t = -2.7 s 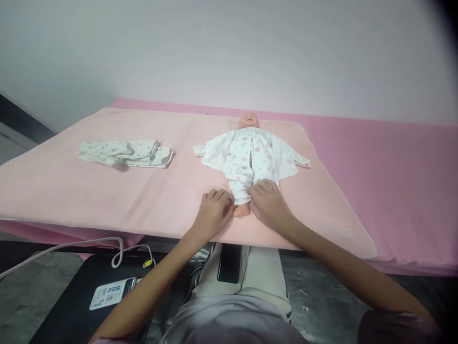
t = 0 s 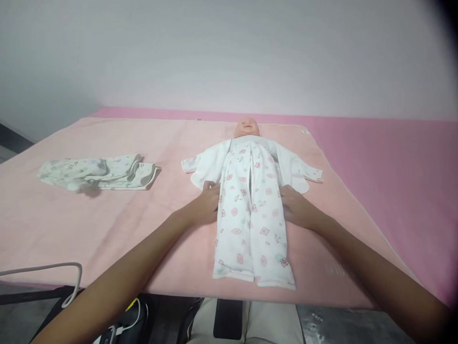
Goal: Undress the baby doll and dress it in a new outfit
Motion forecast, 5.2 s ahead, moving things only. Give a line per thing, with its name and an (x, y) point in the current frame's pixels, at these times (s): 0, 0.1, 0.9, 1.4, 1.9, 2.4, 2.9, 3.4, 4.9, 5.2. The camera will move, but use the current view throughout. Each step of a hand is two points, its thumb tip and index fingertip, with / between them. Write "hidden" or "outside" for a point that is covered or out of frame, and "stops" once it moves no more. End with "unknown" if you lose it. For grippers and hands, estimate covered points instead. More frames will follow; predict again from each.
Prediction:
left hand: (226, 207)/(222, 211) (225, 202)/(220, 208) (244, 178)/(248, 173) (219, 193)/(219, 188) (223, 197)/(213, 202) (236, 146)/(241, 142) (242, 141)/(245, 137) (241, 151)/(241, 149) (248, 164)/(247, 166) (255, 162)/(245, 167)
right hand: (274, 205)/(276, 214) (278, 201)/(277, 208) (263, 176)/(265, 170) (281, 198)/(282, 197) (280, 210)/(298, 210) (261, 141)/(266, 143) (252, 140)/(263, 144) (257, 150)/(262, 153) (253, 159)/(256, 159) (251, 160)/(255, 159)

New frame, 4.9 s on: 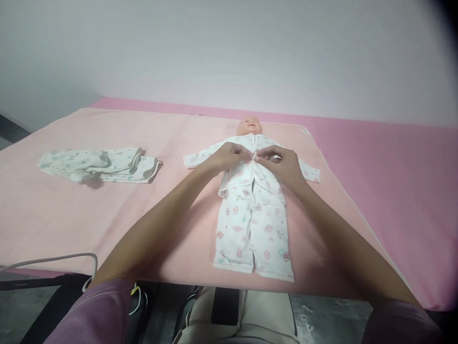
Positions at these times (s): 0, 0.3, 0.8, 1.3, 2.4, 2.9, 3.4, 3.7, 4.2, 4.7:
left hand: (249, 161)/(248, 163) (256, 159)/(246, 164) (253, 157)/(250, 156) (253, 145)/(251, 143) (252, 148)/(247, 151) (256, 145)/(243, 149) (250, 143)/(247, 141) (251, 135)/(251, 133) (253, 131)/(253, 135) (253, 135)/(250, 134)
right hand: (255, 157)/(258, 156) (253, 158)/(257, 157) (258, 156)/(260, 153) (259, 144)/(261, 143) (255, 145)/(257, 142) (256, 146)/(258, 140) (260, 142)/(262, 136) (257, 136)/(258, 136) (252, 132)/(257, 133) (256, 137)/(256, 132)

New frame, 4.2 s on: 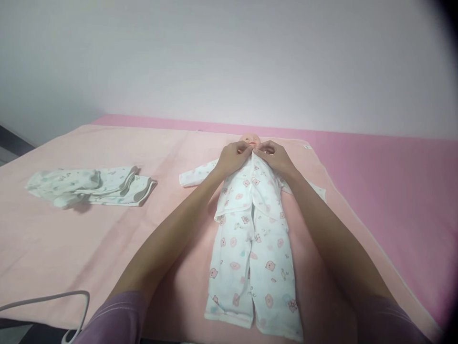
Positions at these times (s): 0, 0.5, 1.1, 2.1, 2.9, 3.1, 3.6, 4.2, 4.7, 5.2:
left hand: (253, 150)/(253, 153) (253, 153)/(250, 152) (253, 154)/(254, 155) (257, 155)/(253, 156) (253, 155)/(247, 149) (253, 155)/(247, 149) (252, 156)/(245, 149) (249, 159)/(242, 156) (246, 162)/(252, 156) (249, 213)/(254, 203)
right hand: (252, 151)/(258, 151) (256, 156)/(257, 150) (256, 154)/(258, 153) (256, 158)/(256, 152) (252, 156)/(256, 151) (252, 156)/(255, 151) (253, 155)/(255, 152) (261, 155)/(263, 152) (260, 202)/(255, 181) (262, 199)/(256, 195)

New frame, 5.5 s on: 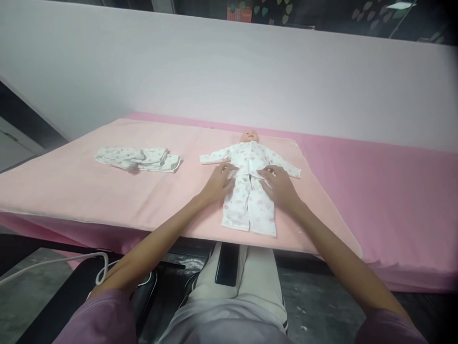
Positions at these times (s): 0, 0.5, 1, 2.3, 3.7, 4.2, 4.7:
left hand: (234, 180)/(238, 171) (225, 187)/(221, 186) (237, 205)/(229, 208) (241, 255)/(249, 229) (199, 152)/(195, 154) (199, 155)/(198, 153) (234, 279)/(228, 271)
right hand: (263, 179)/(259, 173) (277, 194)/(278, 192) (264, 208)/(261, 200) (256, 256)/(255, 229) (304, 163)/(307, 165) (292, 168)/(289, 162) unknown

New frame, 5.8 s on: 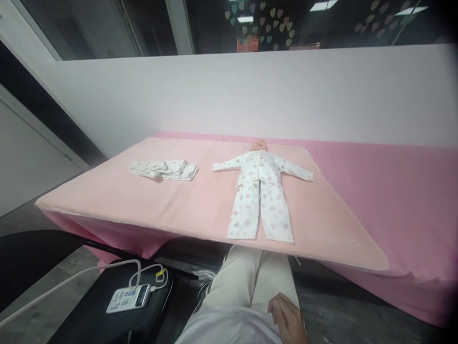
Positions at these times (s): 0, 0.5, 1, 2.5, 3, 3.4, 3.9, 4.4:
black smartphone: hidden hidden (243, 268) (250, 261) (250, 261) (251, 260) (251, 260) (251, 265)

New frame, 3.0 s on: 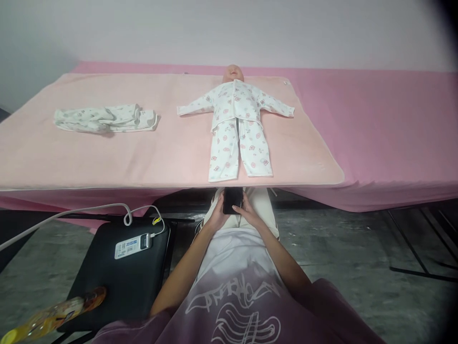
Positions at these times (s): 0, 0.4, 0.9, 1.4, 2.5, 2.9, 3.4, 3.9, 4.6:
left hand: (224, 192)/(231, 187) (224, 192)/(232, 187) (225, 192)/(232, 188) (228, 197)/(231, 191) (227, 196)/(234, 191) (227, 197)/(234, 191) (228, 196)/(234, 190) (228, 196)/(234, 190) (227, 202)/(229, 191)

